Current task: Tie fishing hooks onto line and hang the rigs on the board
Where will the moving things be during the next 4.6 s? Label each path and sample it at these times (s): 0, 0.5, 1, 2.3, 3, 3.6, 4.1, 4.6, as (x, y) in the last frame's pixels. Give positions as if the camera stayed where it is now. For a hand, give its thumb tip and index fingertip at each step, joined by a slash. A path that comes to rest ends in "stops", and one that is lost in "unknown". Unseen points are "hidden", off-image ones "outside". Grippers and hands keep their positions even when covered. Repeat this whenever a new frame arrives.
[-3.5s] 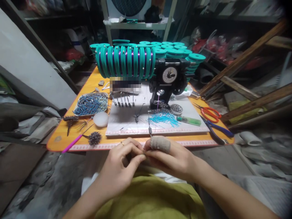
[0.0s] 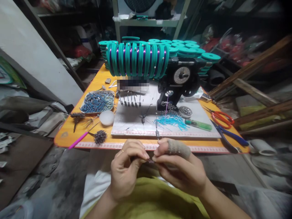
pink-handled needle tool: (78, 140) (78, 140) (79, 137) hidden hidden hidden hidden (126, 175)
fishing line rig with sinker: (157, 133) (145, 140) (139, 137) (146, 134) (140, 137) (136, 139) (133, 131) (131, 126)
left hand: (145, 160)/(147, 160) (124, 163)/(122, 162) (85, 133)/(84, 132) (136, 164)/(141, 160) (127, 180)/(123, 179) outside/(131, 211) unknown
right hand: (157, 166)/(155, 162) (139, 176)/(134, 170) (135, 169)/(129, 167) (147, 155)/(147, 154) (137, 171)/(128, 164) (136, 171)/(142, 154) (211, 132)/(216, 118) unknown

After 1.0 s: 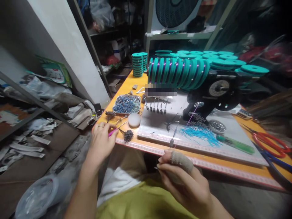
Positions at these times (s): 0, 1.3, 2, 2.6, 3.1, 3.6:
pink-handled needle tool: (112, 132) hidden hidden hidden hidden (154, 176)
fishing line rig with sinker: (172, 142) (176, 141) (172, 142) (173, 142) (165, 135) (160, 130)
left hand: (117, 129)/(116, 129) (164, 168)/(169, 165) (160, 179)/(156, 177) (172, 212)/(179, 203) unknown
right hand: (166, 171)/(161, 168) (178, 161)/(177, 161) (168, 174)/(163, 165) (174, 172)/(174, 159) (258, 154)/(264, 140) unknown

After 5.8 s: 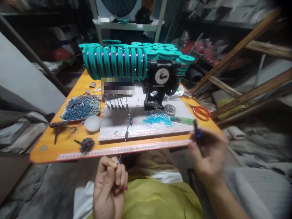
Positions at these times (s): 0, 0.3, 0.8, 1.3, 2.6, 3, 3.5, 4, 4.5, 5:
pink-handled needle tool: (125, 186) hidden hidden hidden hidden hidden (122, 179) (126, 184) (127, 179) (128, 179)
red-handled scissors: (200, 112) (200, 112) (200, 112) (200, 112) (200, 112) (200, 112) (202, 110) (173, 172) (146, 182) (145, 180)
fishing line rig with sinker: (126, 134) (127, 135) (132, 140) (134, 134) (133, 145) (133, 136) (139, 134) (142, 135) (134, 133) (131, 132)
left hand: (113, 163)/(112, 170) (116, 164)/(115, 172) (111, 154)/(114, 165) (107, 155)/(115, 166) (109, 149)/(113, 165) (107, 155)/(111, 163) (117, 161)/(114, 160) (128, 158)/(128, 163) (128, 159)/(128, 161) (129, 161)/(128, 162)

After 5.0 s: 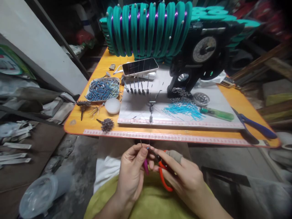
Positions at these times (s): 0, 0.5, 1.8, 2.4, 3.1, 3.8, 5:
pink-handled needle tool: (146, 165) (148, 166) (141, 162) (107, 140) (75, 118) (86, 117) (87, 127)
red-handled scissors: (164, 170) (169, 173) (250, 108) (254, 109) stops
fishing line rig with sinker: (151, 119) (148, 117) (157, 119) (144, 119) hidden hidden (148, 91)
left hand: (148, 147)/(146, 148) (150, 145)/(148, 147) (141, 147)/(148, 148) (145, 159)/(151, 167) (89, 122)/(91, 119) (92, 115)/(94, 112) (175, 178)/(185, 167)
right hand: (161, 166)/(156, 151) (170, 169)/(162, 154) (241, 106)/(242, 98) (152, 152)/(148, 153) (156, 98)/(154, 93) (146, 95)/(144, 92) (174, 168)/(164, 169)

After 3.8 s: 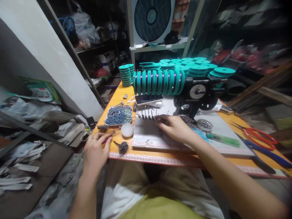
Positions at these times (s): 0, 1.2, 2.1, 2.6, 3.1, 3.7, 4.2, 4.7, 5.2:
pink-handled needle tool: (105, 140) (106, 149) stops
fishing line rig with sinker: hidden (165, 150) (164, 144) (166, 141) (168, 144) (166, 144) (166, 146) stops
left hand: (110, 138)/(111, 134) (194, 210)/(203, 196) (177, 175)/(180, 174) (190, 160)/(190, 160) (186, 164)/(184, 166) (177, 176)/(172, 171) (180, 175)/(173, 178) (177, 174)/(175, 178) (176, 175)/(174, 177)
right hand: (157, 122)/(154, 119) (192, 199)/(181, 202) (198, 154)/(194, 148) (201, 166)/(195, 158) (192, 172)/(187, 161) (179, 177)/(173, 169) (185, 173)/(176, 172) (180, 172)/(171, 175) (178, 171)/(170, 175)

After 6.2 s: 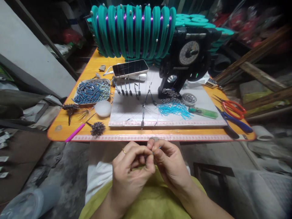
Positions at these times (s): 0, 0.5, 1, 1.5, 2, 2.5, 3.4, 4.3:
pink-handled needle tool: (75, 133) (75, 133) (75, 133) (75, 133) (75, 133) (75, 133) (75, 133) (65, 136)
fishing line rig with sinker: (142, 123) (142, 124) (141, 124) (140, 123) (141, 123) (147, 125) (140, 118) (140, 115)
left hand: (149, 153)/(151, 156) (149, 154)/(150, 157) (148, 155)/(149, 157) (147, 153)/(147, 153) (153, 151)/(152, 153) (146, 146)/(141, 151) (146, 151)/(152, 150) (70, 141)/(66, 128)
right hand: (152, 151)/(148, 153) (153, 152)/(146, 153) (153, 153)/(147, 153) (152, 152)/(149, 149) (154, 151)/(150, 144) (147, 154)/(145, 147) (151, 148)/(150, 143) (156, 151)/(155, 147)

